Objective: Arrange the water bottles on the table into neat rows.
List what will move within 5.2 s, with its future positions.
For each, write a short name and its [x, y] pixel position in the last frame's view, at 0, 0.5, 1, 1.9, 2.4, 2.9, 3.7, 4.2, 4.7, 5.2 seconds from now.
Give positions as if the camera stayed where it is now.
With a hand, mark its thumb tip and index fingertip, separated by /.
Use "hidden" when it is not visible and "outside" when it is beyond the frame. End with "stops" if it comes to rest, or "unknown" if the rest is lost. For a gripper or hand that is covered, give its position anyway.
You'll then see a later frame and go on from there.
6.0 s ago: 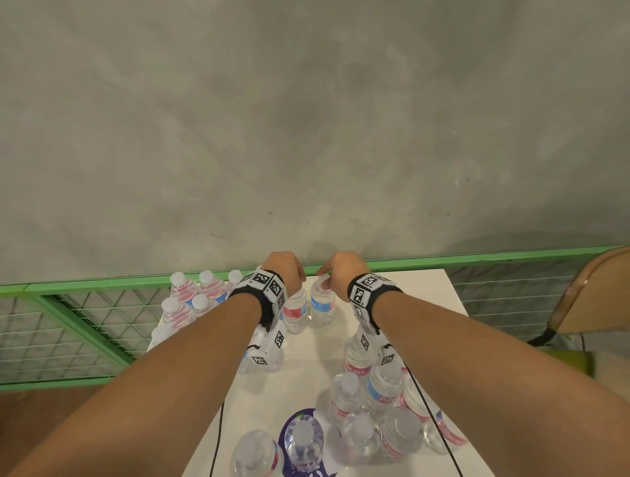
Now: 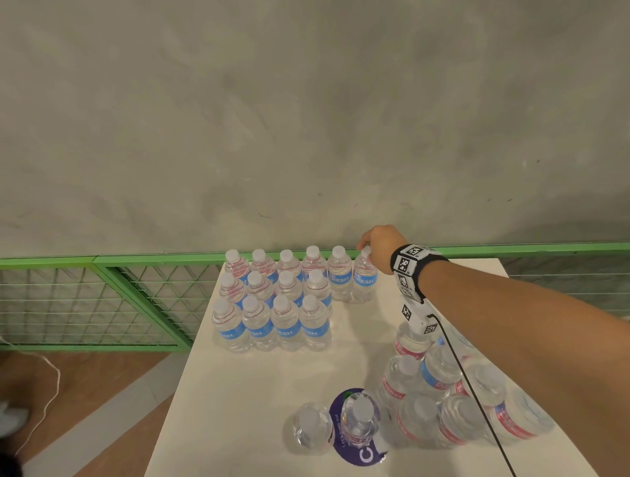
small clear water bottle: [311, 428] [311, 428] [311, 428] [320, 404] [361, 309] [351, 312] [348, 309] [345, 303] [348, 299] [345, 296]
small clear water bottle: [359, 418] [359, 418] [359, 418] [357, 384] [388, 301] [379, 311] [378, 311] [378, 311] [378, 312] hidden
right hand: [373, 256]/[360, 248] [372, 253]/[365, 239] [383, 423]/[367, 395] [366, 375]/[352, 362] [397, 287]/[380, 279] [386, 293]/[381, 287] [387, 298]/[380, 287] [386, 297]/[380, 289] [385, 296]/[378, 283] unknown

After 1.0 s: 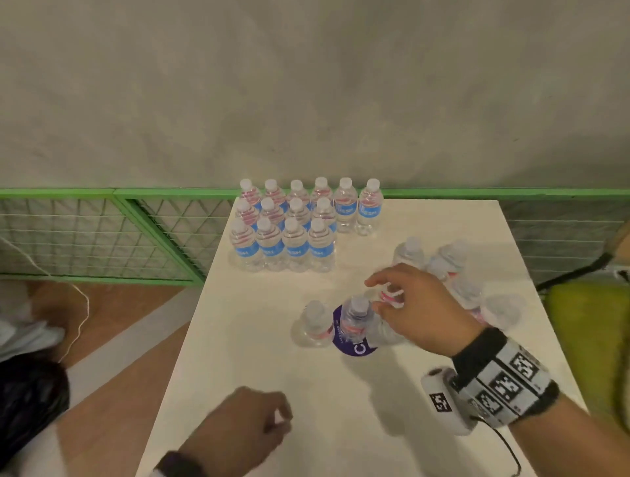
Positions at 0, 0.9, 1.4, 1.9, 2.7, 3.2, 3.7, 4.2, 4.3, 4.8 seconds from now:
small clear water bottle: [316, 324] [323, 305] [363, 234] [354, 240] [352, 237] [349, 233] [352, 226] stops
small clear water bottle: [355, 319] [356, 290] [388, 227] [379, 239] [378, 239] [379, 239] [379, 240] hidden hidden hidden
left hand: [296, 422]/[292, 423] [322, 293]/[325, 280] [363, 221]/[366, 207] [357, 219]/[363, 207] [366, 208]/[355, 198] [351, 206]/[356, 198] [363, 197]/[356, 183] unknown
right hand: [376, 306]/[364, 286] [365, 272]/[353, 264] [397, 208]/[383, 203] [387, 218]/[383, 214] [387, 222]/[382, 214] [386, 222]/[381, 216] [386, 221]/[380, 211] unknown

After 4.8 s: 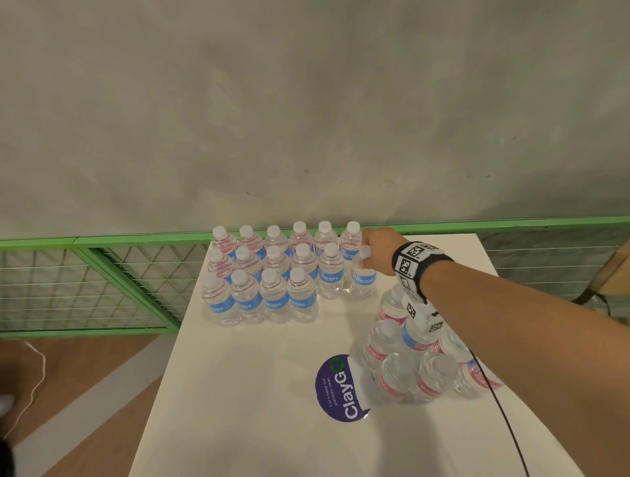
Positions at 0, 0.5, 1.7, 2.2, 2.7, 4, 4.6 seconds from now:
small clear water bottle: [397, 377] [397, 377] [397, 377] [397, 377] [397, 377] [311, 365] [336, 286]
small clear water bottle: [434, 377] [434, 377] [434, 377] [434, 377] [434, 377] [390, 391] [366, 282]

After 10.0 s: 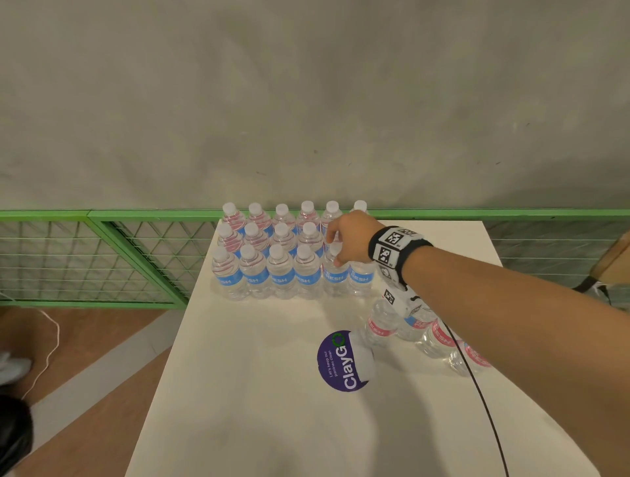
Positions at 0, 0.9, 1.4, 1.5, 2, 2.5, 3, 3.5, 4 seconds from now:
small clear water bottle: [439, 337] [439, 337] [439, 337] [439, 337] [450, 336] [388, 380] [198, 331] [223, 302] [220, 303]
small clear water bottle: [470, 358] [470, 358] [470, 358] [470, 358] [478, 351] [460, 392] [266, 340] [255, 301] [254, 299]

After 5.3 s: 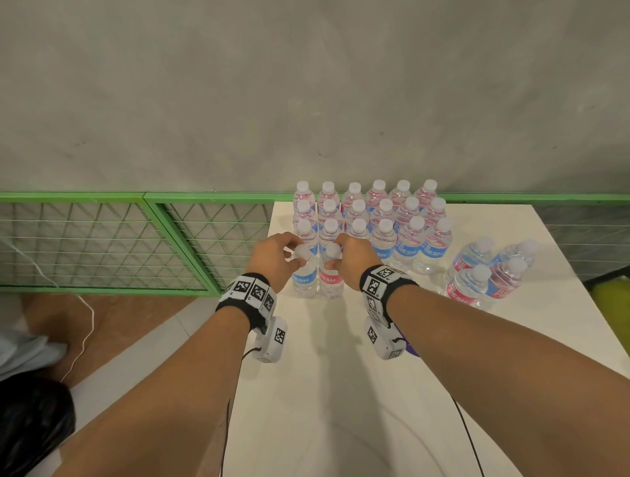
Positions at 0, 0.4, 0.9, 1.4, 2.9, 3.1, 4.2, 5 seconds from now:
small clear water bottle: [467, 286] [467, 286] [467, 286] [467, 286] [467, 286] [467, 286] [472, 293] [370, 282]
small clear water bottle: [503, 279] [503, 279] [503, 279] [503, 279] [503, 279] [503, 279] [504, 286] [415, 281]
right hand: [333, 260]/[335, 249] [332, 261]/[336, 248] [315, 260]/[344, 240] unknown

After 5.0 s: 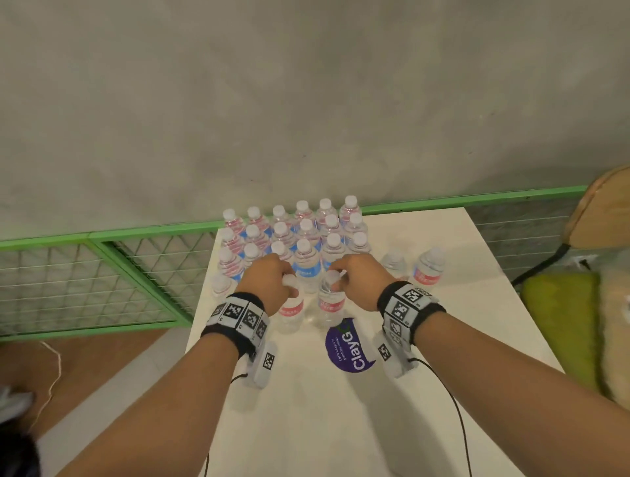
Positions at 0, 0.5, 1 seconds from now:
small clear water bottle: [331, 298] [313, 293] [313, 292]
left hand: [296, 291]/[292, 276] [277, 285]/[288, 262] [280, 281]/[285, 265]
right hand: [337, 283]/[330, 277] [312, 280]/[306, 266] [314, 279]/[307, 263]

